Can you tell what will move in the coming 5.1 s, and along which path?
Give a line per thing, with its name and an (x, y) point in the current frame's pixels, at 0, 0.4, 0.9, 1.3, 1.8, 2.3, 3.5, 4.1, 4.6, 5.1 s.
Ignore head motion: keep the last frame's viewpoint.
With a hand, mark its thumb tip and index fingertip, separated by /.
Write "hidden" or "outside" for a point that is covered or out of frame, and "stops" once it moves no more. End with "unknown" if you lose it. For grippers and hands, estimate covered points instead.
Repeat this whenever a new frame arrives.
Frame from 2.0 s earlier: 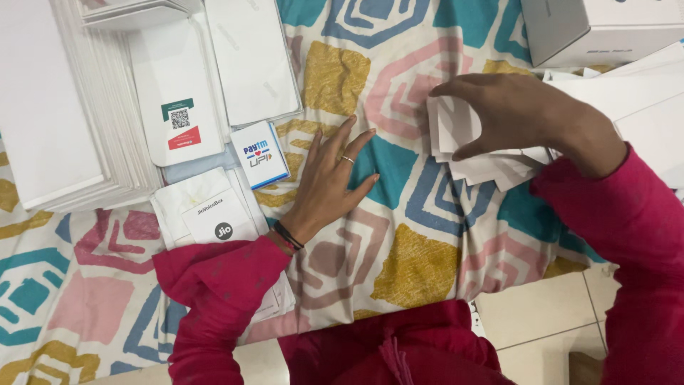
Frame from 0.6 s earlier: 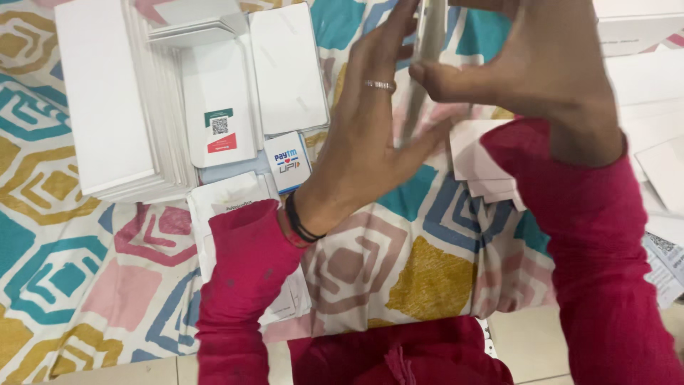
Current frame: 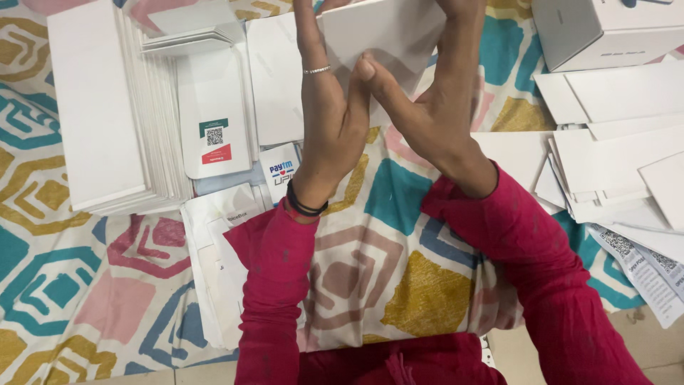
bunch of white cards: (383, 48) (396, 41) (376, 46) (370, 47) (341, 54) (69, 115) (81, 128) stops
bunch of white cards: hidden hidden hidden hidden hidden (579, 166) (579, 166) (545, 161) (505, 161) (460, 131)
left hand: (363, 61)/(303, 2) (357, 67)/(322, 10) (373, 75)/(324, 51) (370, 95)/(324, 69) (388, 82)/(279, 44) (117, 126)/(19, 100) (155, 139)/(29, 91) (415, 207)/(414, 162) (416, 204)/(416, 167) (420, 188)/(382, 113)
right hand: (369, 72)/outside (371, 73)/outside (402, 41)/outside (402, 71)/(422, 42) (380, 42)/(375, 58) (286, 136)/(279, 124) (313, 169)/(299, 142) (497, 216)/(449, 139) (464, 203)/(439, 135) unknown

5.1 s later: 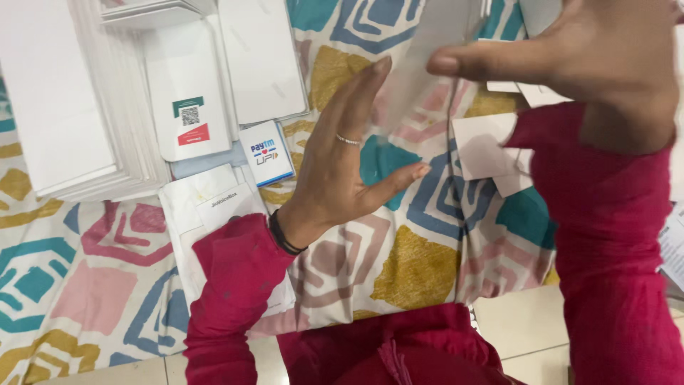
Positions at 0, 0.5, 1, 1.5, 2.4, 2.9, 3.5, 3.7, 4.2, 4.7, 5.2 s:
bunch of white cards: (455, 103) (362, 26) (347, 31) (356, 32) (227, 72) (49, 102) (56, 100) (61, 87) stops
bunch of white cards: hidden (578, 81) (578, 81) (578, 81) (578, 81) (578, 81) (578, 81) (578, 81) (539, 72) (557, 76) (390, 121)
left hand: (415, 164)/(375, 82) (322, 47)/(311, 3) (364, 77)/(300, 45) (372, 92)/(316, 62) (256, 107)/(152, 43) (95, 131)/outside (112, 133)/(30, 121) (177, 124)/(80, 68) (392, 176)/(390, 134) (397, 173)/(392, 140) (413, 183)/(391, 156)

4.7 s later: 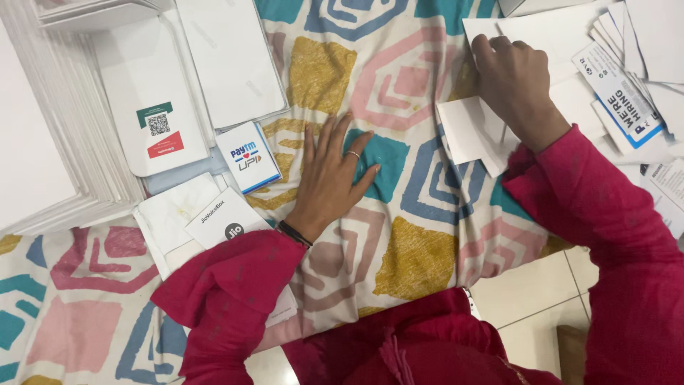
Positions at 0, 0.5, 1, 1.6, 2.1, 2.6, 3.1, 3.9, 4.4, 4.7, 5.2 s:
bunch of white cards: (529, 53) (355, 120) (305, 7) (350, 3) (327, 0) outside (236, 55) outside outside stops
bunch of white cards: hidden (549, 50) (549, 50) (549, 50) (549, 50) (549, 50) (549, 50) (549, 50) (549, 50) (549, 50) (567, 42)
left hand: (376, 167)/(367, 133) (392, 178)/(366, 150) (301, 62)/(307, 59) (344, 52)/(261, 18) (341, 73)/(280, 40) (349, 79)/(278, 36) (307, 92)/(186, 22) (33, 156)/outside (103, 165)/outside (338, 161)/(314, 98) (374, 169)/(370, 125)
right hand: (489, 67)/(488, 50) (366, 116)/(360, 60) (349, 40)/outside (361, 47)/(385, 7) (351, 50)/(368, 15) (338, 71)/(357, 29) (323, 104)/(304, 57) (299, 108)/(293, 96) (298, 133)/(291, 114) (406, 99)/(393, 62) (498, 51)/(510, 28)

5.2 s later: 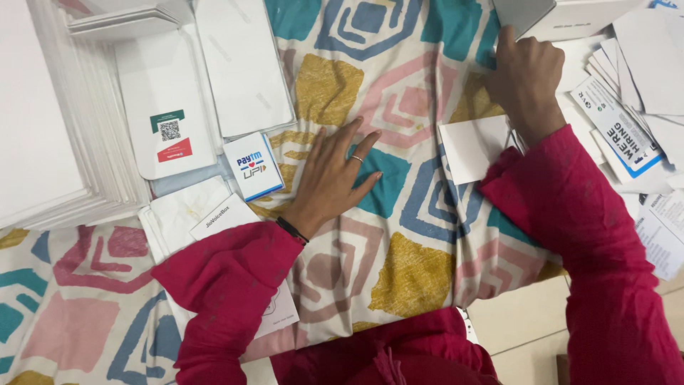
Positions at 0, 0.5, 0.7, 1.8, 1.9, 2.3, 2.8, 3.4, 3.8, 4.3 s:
bunch of white cards: (561, 62) (413, 95) (412, 88) (341, 51) (325, 54) (316, 69) (295, 76) outside outside outside
left hand: (377, 176)/(374, 133) (384, 170)/(359, 135) (374, 157)/(355, 127) (335, 47)/outside (327, 55)/(262, 3) (336, 105)/(258, 78) (341, 118)/(226, 94) (33, 110)/outside (30, 113)/outside (41, 109)/outside
right hand: (496, 69)/(508, 48) (347, 83)/(362, 56) (371, 72)/(384, 60) (452, 1)/outside (452, 8)/outside (368, 59)/(348, 18) (365, 43)/(334, 13) (288, 88)/(293, 74) (284, 105)/(288, 84) (284, 106)/(289, 84)

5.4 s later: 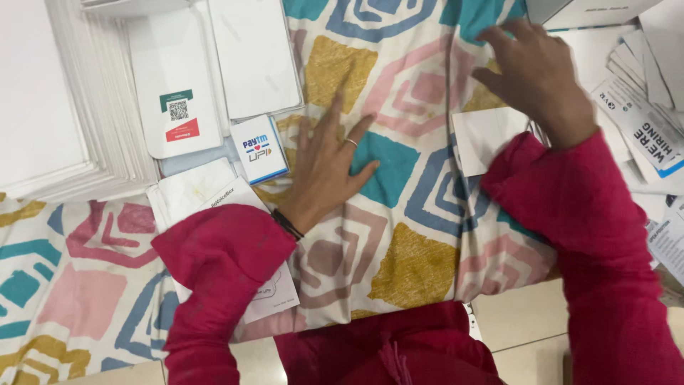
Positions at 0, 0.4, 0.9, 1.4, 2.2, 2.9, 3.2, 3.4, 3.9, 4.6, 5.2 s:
bunch of white cards: hidden (583, 157) (576, 151) (573, 149) (390, 94) (408, 34) (410, 47) (394, 46) (401, 53) (386, 39) (49, 95)
left hand: (374, 159)/(366, 108) (386, 167)/(384, 135) (385, 167)/(382, 134) (387, 171)/(385, 135) (348, 123)/(354, 114) (317, 3)/(327, 15) (349, 37)/(344, 27) (352, 63)/(332, 28) (381, 107)/(338, 66) (381, 119)/(321, 84) (44, 74)/(22, 39)
right hand: (473, 76)/(479, 43) (521, 106)/(535, 103) (519, 113)/(535, 115) (492, 115)/(499, 125) (402, 100)/(418, 52) (461, 47)/(452, 10) (463, 49)/outside (445, 58)/(445, 9) (399, 111)/(423, 56) (388, 111)/(424, 66) (108, 45)/(124, 27)

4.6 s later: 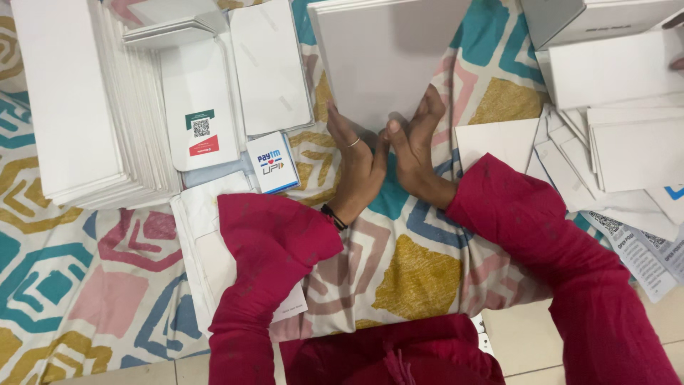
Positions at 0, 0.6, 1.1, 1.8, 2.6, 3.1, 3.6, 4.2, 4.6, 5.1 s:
bunch of white cards: (385, 59) (93, 112) (53, 132) (57, 112) stops
long white paper strip: hidden hidden hidden hidden (556, 54) (556, 54) (556, 54) (561, 77) (420, 120) (424, 120)
left hand: (384, 133)/(327, 101) (88, 96)/(72, 67) (45, 118)/(32, 103) outside outside outside unknown
right hand: (390, 125)/(424, 83) (141, 71)/(156, 56) (89, 104)/(94, 60) (112, 65)/(126, 38) (25, 40)/(75, 18) (35, 71)/(50, 5) (470, 126)/(469, 70) (491, 103)/(506, 90) (481, 130)/(500, 85) (554, 130)/(579, 108)

